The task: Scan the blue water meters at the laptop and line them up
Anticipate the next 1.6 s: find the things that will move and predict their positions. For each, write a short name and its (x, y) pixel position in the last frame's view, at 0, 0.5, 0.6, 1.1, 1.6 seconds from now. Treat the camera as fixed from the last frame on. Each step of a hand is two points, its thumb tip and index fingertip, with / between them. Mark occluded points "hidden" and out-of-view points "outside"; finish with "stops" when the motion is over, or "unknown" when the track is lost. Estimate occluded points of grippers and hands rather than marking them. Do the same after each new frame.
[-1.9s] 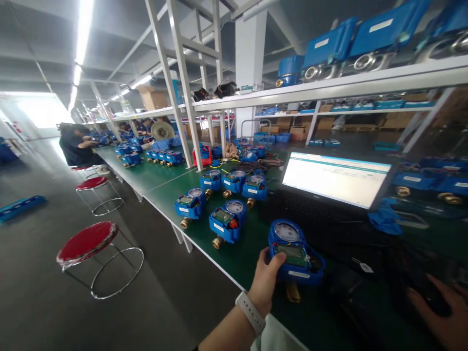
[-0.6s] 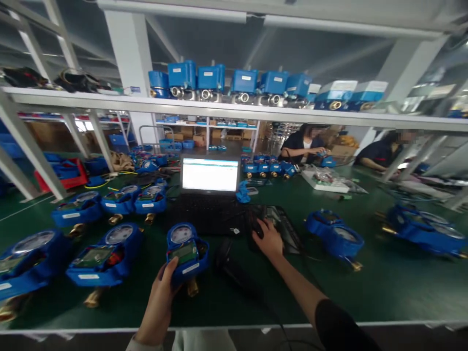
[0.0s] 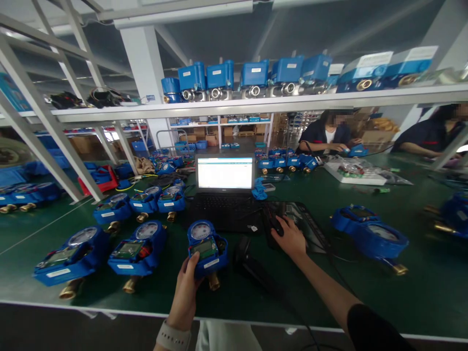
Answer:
black handheld barcode scanner: (253, 266) (253, 266) (253, 266) (251, 263) (300, 253)
right hand: (275, 228)/(277, 218) (275, 228)/(276, 218) (275, 228)/(277, 218) (254, 274)/(251, 247) (305, 275)/(304, 252)

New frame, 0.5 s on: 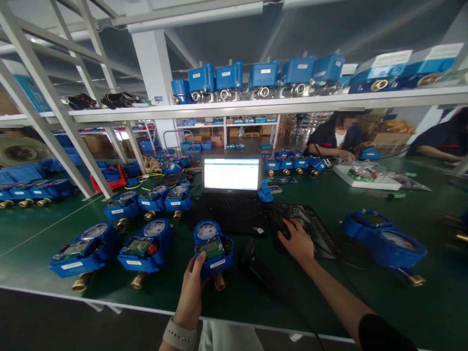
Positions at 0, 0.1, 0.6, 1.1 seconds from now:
black handheld barcode scanner: (257, 266) (257, 266) (258, 265) (308, 258)
right hand: (282, 231)/(283, 220) (282, 231)/(284, 220) (260, 277)/(258, 250) (314, 280)/(313, 257)

